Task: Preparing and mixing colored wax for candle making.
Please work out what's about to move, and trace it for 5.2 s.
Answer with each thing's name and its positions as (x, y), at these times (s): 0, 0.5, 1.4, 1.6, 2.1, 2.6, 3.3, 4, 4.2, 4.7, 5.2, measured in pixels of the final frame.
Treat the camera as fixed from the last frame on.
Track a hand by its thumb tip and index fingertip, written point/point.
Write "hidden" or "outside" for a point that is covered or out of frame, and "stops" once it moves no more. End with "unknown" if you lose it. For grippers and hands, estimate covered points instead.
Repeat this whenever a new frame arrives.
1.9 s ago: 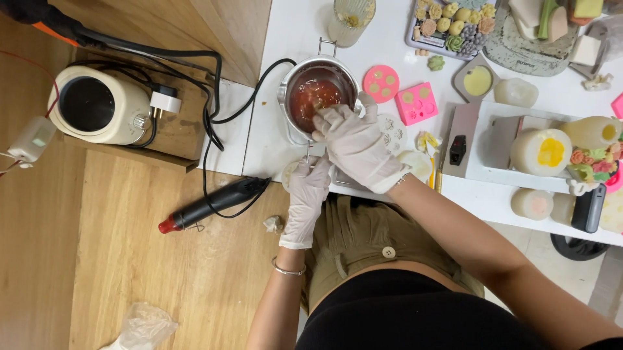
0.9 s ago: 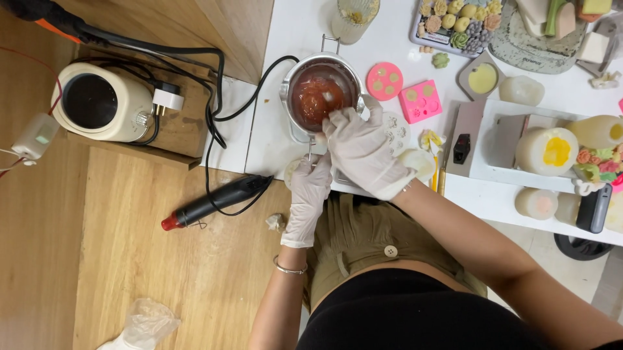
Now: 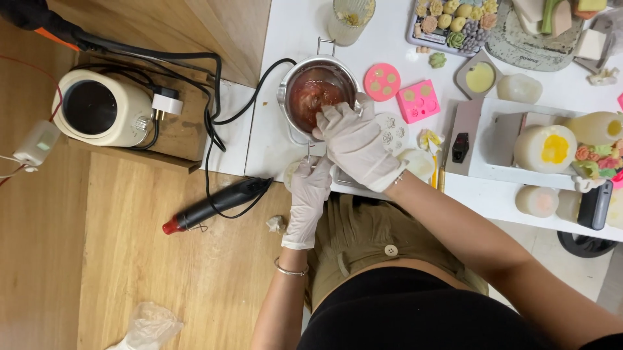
long thin gold spoon: (321, 112) (329, 113) hidden hidden hidden hidden (323, 119) (328, 118) (334, 116) hidden hidden
left hand: (319, 157)/(328, 160) (311, 158)/(324, 160) (312, 159)/(326, 155) (310, 159)/(325, 157) (316, 157)/(328, 159) (317, 158)/(325, 158) (307, 162)/(317, 160) (308, 158)/(325, 157) (316, 157)/(328, 157) (313, 159)/(328, 157) (313, 163)/(326, 162)
right hand: (318, 139)/(319, 128) (319, 140)/(323, 127) (320, 142)/(315, 125) (320, 139)/(327, 131) (319, 139)/(320, 127) (318, 146)/(315, 131) (319, 148)/(324, 138) (328, 141)/(329, 132) (319, 144)/(324, 139) (326, 140)/(331, 133) (321, 144)/(323, 136)

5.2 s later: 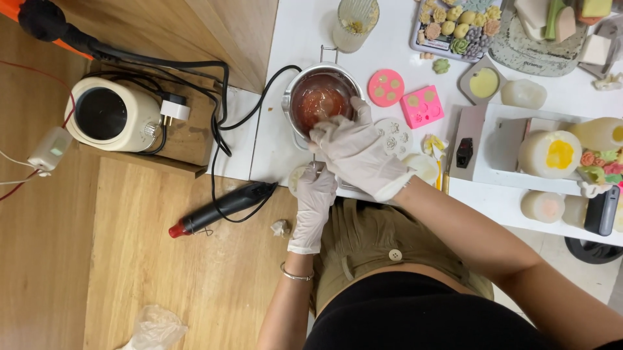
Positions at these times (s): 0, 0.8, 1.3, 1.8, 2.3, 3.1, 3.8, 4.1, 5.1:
stainless steel melting pot with wire handle: (324, 104) (326, 105) (329, 101) (335, 102) (332, 99) (333, 106) (332, 109) (334, 112) (335, 114)
long thin gold spoon: hidden (335, 114) (383, 114) (383, 102) (365, 115) (357, 146) (354, 144) (351, 148) (343, 152)
left hand: (319, 164)/(331, 164) (322, 165)/(334, 166) (312, 162)/(335, 158) (325, 160)/(332, 163) (326, 159)/(329, 162) (334, 164)/(331, 169) (333, 164)/(329, 173) stops
right hand: (327, 146)/(328, 138) (322, 142)/(330, 136) (389, 117)/(384, 114) (389, 109)/(384, 100) (386, 119)/(381, 125) (371, 155)/(368, 147) (365, 155)/(365, 154) (363, 161)/(359, 152) (354, 153)/(350, 164)

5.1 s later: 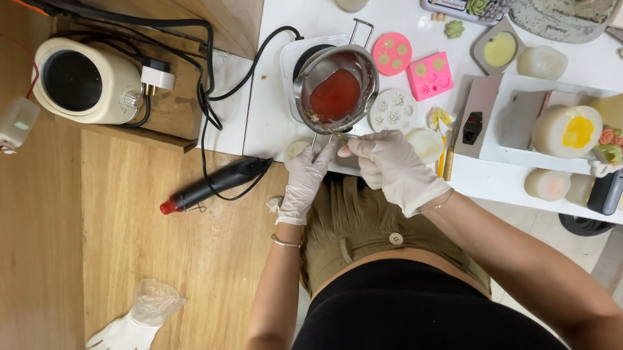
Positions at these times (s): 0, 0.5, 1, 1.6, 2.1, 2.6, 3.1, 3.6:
long thin gold spoon: (342, 139) (345, 138) (330, 137) (342, 131) (323, 126) (314, 118) (313, 93) (364, 77)
left hand: (333, 148)/(327, 158) (333, 150)/(329, 161) (330, 152)/(329, 161) (333, 147)/(329, 155) (321, 148)/(329, 146) (320, 153)/(324, 150) (336, 154)/(339, 157) (329, 144)/(337, 146)
right hand: (354, 141)/(348, 153) (353, 144)/(348, 156) (336, 140)/(335, 154) (351, 138)/(347, 150) (320, 134)/(321, 145) (322, 127)/(315, 127) (331, 102)/(324, 102) (384, 80)/(375, 78)

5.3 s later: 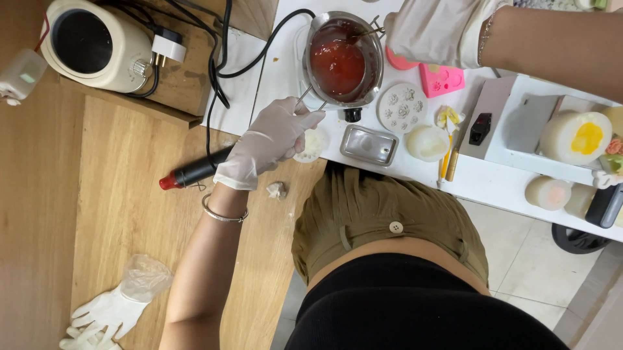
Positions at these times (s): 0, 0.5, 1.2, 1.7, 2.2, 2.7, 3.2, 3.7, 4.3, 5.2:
long thin gold spoon: (378, 30) (383, 46) (380, 49) (393, 65) (393, 84) (379, 92) (369, 64) (351, 78) (362, 89) (361, 73)
left hand: (321, 114)/(311, 123) (324, 118)/(311, 128) (328, 120)/(321, 125) (332, 124)/(316, 137) (335, 125)/(317, 135) (317, 119)/(327, 127) (342, 123)/(338, 133) (339, 121)/(336, 133) (335, 119)/(320, 115) (335, 117)/(319, 114)
right hand: outside/(439, 15) (444, 33)/(450, 46) outside/(451, 30) (462, 49)/(461, 60) (426, 79)/(436, 78) (409, 93)/(423, 90) (387, 80)/(420, 101) (377, 95)/(379, 102) (374, 111)/(374, 119) (369, 116)/(369, 119)

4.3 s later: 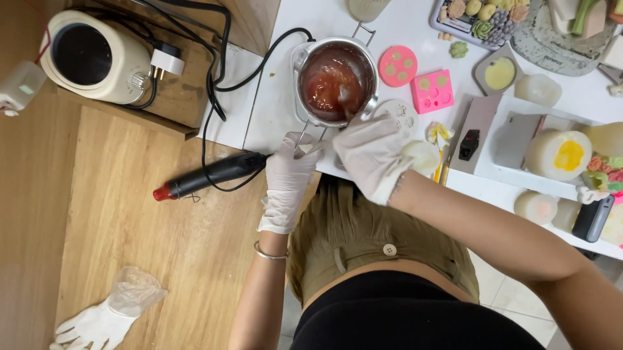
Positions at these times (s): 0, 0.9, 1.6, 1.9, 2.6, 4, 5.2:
long thin gold spoon: (349, 115) (346, 98) (349, 113) (344, 103) (356, 122) (391, 83) (370, 109)
right hand: (361, 136)/(362, 143) (357, 138)/(358, 141) (376, 125)/(374, 141) (368, 118)/(374, 132) (373, 135)/(379, 145) (405, 76)/(394, 84) (376, 125)/(373, 108)

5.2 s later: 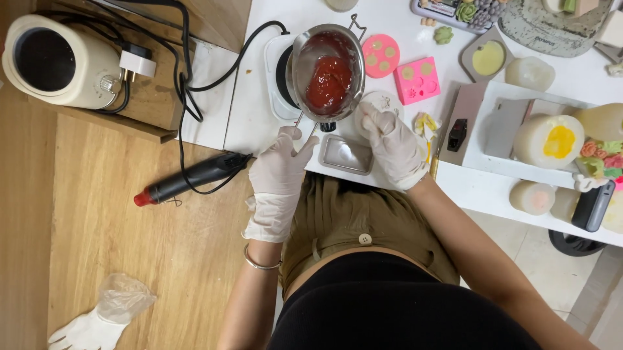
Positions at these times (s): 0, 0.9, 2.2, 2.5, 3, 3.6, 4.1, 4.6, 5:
long thin gold spoon: (360, 106) (378, 89) (397, 81) (426, 90) (433, 103) (416, 99) (382, 84) (377, 84) (413, 89)
left hand: (316, 141)/(297, 137) (316, 143)/(299, 138) (316, 145)/(298, 140) (317, 146)/(299, 142) (316, 147)/(297, 139) (313, 144)/(294, 139) (318, 145)/(300, 141) (319, 145)/(301, 144) (316, 146)/(297, 150)
right hand: (367, 122)/(364, 105) (397, 88)/(385, 88) (441, 59)/(428, 73) (474, 70)/(461, 83) (471, 87)/(454, 102) (441, 94)/(427, 99) (420, 64)/(400, 80) (413, 62)/(403, 75) (455, 67)/(441, 81)

